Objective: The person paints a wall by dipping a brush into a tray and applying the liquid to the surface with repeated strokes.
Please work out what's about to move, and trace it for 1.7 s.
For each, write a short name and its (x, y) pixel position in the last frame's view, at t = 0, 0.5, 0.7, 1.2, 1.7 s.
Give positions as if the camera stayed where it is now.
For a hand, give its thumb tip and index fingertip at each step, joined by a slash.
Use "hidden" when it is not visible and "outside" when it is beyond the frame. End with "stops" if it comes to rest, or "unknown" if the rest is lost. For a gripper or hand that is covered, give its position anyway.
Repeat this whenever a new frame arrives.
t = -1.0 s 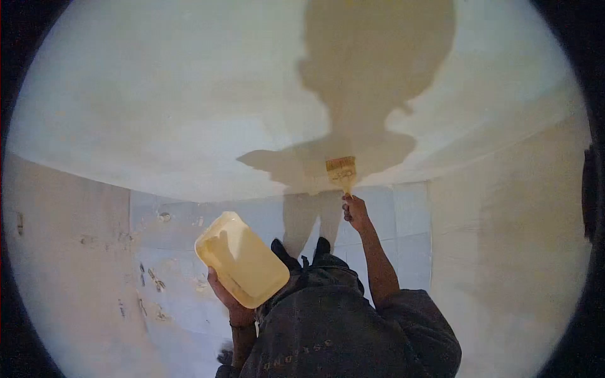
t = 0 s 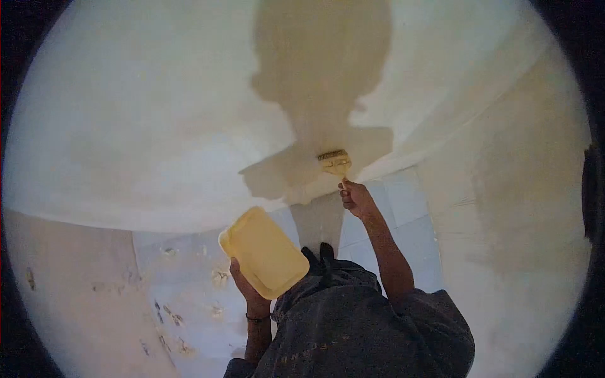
yellow plastic paint tray: (264, 252) (257, 271) (247, 269) (308, 227) (324, 225)
wide yellow paintbrush: (337, 168) (427, 54) (345, 12) (337, 146) (374, 188)
left hand: (231, 262)/(243, 245) (228, 273)/(246, 257) (217, 272)/(236, 256) (275, 238)/(284, 219) (300, 229)/(309, 215)
right hand: (345, 178)/(343, 186) (440, 135)/(398, 122) (366, 56)/(332, 57) (357, 171)/(350, 177) (375, 194)/(373, 198)

